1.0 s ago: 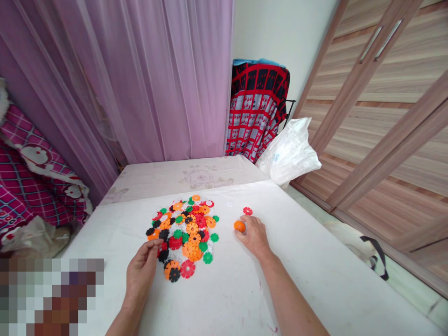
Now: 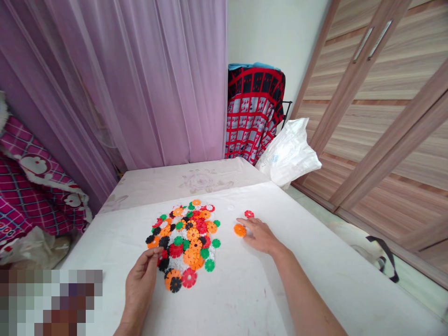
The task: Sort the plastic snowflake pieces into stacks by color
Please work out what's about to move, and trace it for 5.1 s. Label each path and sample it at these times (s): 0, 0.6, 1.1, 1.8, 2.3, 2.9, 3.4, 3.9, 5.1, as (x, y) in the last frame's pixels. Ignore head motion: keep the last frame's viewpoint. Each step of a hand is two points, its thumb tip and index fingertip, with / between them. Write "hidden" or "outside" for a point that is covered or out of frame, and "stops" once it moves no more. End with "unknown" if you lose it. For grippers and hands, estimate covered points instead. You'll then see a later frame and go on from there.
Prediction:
orange snowflake piece: (211, 227) (211, 227) (211, 227) (211, 227) (211, 227) (213, 229) (215, 227) (248, 225) (242, 228)
right hand: (247, 237)/(236, 221) (245, 238)/(236, 229) (242, 238)/(237, 229) (242, 237)/(238, 230) (235, 227)/(232, 223) (212, 233)/(210, 224) (215, 231)/(215, 222) (247, 229)/(248, 217) (240, 232)/(237, 222)

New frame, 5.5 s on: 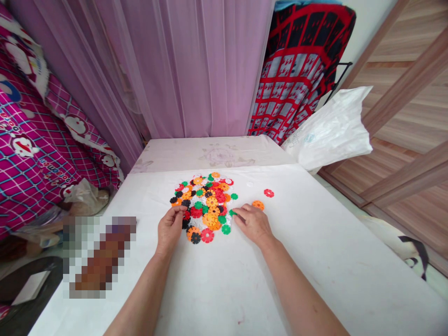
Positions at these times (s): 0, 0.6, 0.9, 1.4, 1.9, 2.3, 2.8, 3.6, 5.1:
green snowflake piece: (232, 213) (234, 213) (237, 216) (276, 217) (284, 214) (283, 215) (283, 215) (283, 215) hidden
green snowflake piece: (223, 219) (223, 219) (223, 219) (223, 219) (223, 219) (223, 219) (222, 218) (226, 215) (280, 210)
left hand: (183, 211)/(185, 210) (182, 211)/(185, 209) (182, 211)/(185, 209) (182, 211)/(185, 209) (182, 211)/(184, 209) (182, 211)/(184, 209) (183, 211)/(185, 210) (182, 211)/(185, 208) (174, 223)/(179, 218)
right hand: (236, 216)/(231, 213) (235, 216)/(233, 211) (237, 219)/(237, 216) (276, 219)/(276, 219) (283, 215)/(283, 214) (250, 220)/(248, 219) (222, 222)/(222, 216) (227, 220)/(229, 214) (280, 212)/(278, 206)

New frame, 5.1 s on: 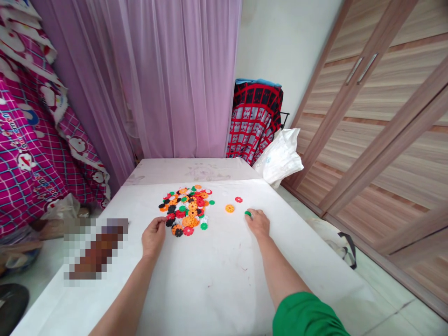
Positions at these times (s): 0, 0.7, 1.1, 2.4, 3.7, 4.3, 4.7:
green snowflake piece: (204, 226) (205, 227) (204, 225) (249, 214) (249, 214) (249, 214) hidden
green snowflake piece: (211, 203) (211, 203) (211, 203) (211, 203) (213, 203) (251, 208) (249, 213)
left hand: (163, 223)/(166, 221) (166, 219)/(170, 216) (168, 215)/(171, 211) stops
right hand: (248, 214)/(248, 211) (204, 230)/(207, 226) (204, 229)/(206, 227) (249, 215)/(250, 215) (213, 207)/(213, 205) (252, 212)/(251, 210) (252, 216)/(251, 214)

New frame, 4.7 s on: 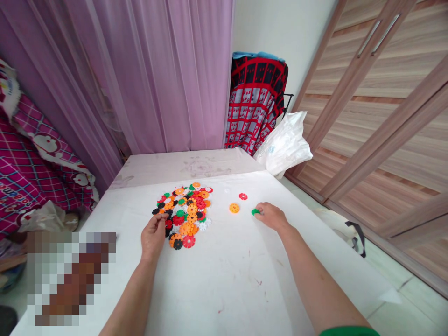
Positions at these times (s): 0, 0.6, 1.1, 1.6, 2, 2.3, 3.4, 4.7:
white snowflake piece: (207, 222) (207, 222) (207, 222) (203, 222) (209, 220) (207, 226) (216, 222) (224, 220)
right hand: (258, 214)/(256, 212) (258, 213)/(255, 208) (210, 221)/(206, 218) (200, 221)/(199, 213) (209, 221)/(206, 214) (209, 228)/(208, 223) (216, 224)/(215, 220) (224, 222)/(226, 216)

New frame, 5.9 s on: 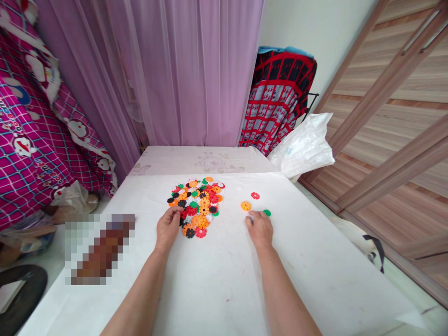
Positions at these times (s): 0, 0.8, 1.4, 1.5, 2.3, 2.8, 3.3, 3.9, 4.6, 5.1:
left hand: (179, 212)/(182, 210) (179, 212)/(181, 210) (179, 212)/(182, 211) (179, 212)/(182, 211) (178, 212)/(181, 209) (175, 224)/(180, 220) (177, 222)/(180, 218) (179, 222)/(181, 219) (176, 211)/(180, 208) (179, 211)/(181, 209)
right hand: (250, 218)/(249, 214) (247, 213)/(246, 210) (249, 215)/(247, 212) (248, 214)/(247, 211) (251, 217)/(249, 217) (250, 221)/(247, 222) (259, 211)/(255, 206) (254, 199)/(246, 195) (230, 228)/(220, 228) (243, 190)/(244, 188)

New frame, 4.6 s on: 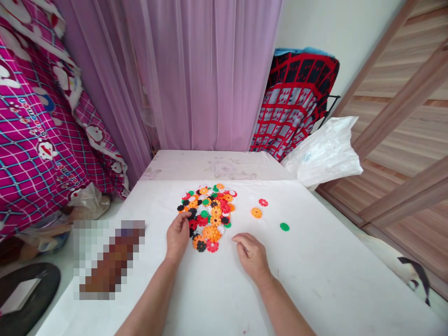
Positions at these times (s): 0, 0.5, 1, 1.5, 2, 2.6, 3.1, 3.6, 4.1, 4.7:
white snowflake piece: hidden (257, 196) (255, 194) (264, 218) (263, 219) (264, 223) stops
pile of mixed-color snowflake pieces: (206, 216) (206, 216) (206, 216) (206, 216) (206, 216) (206, 216) (206, 216) (207, 212) (209, 208) (215, 208)
left hand: (187, 219)/(190, 215) (189, 220)/(191, 216) (190, 219)/(192, 217) (190, 219)/(192, 216) (190, 219)/(192, 216) (190, 219)/(192, 216) (189, 219)/(192, 215) (208, 256)/(199, 223) (219, 231)/(208, 211) (201, 200)/(193, 192)
right hand: (244, 241)/(233, 240) (257, 198)/(257, 196) (256, 200)/(256, 193) (264, 220)/(262, 211) (263, 223)/(262, 213) (265, 224)/(262, 215) (208, 235)/(205, 230) (213, 229)/(207, 225) (229, 228)/(224, 220) (224, 231)/(222, 224)

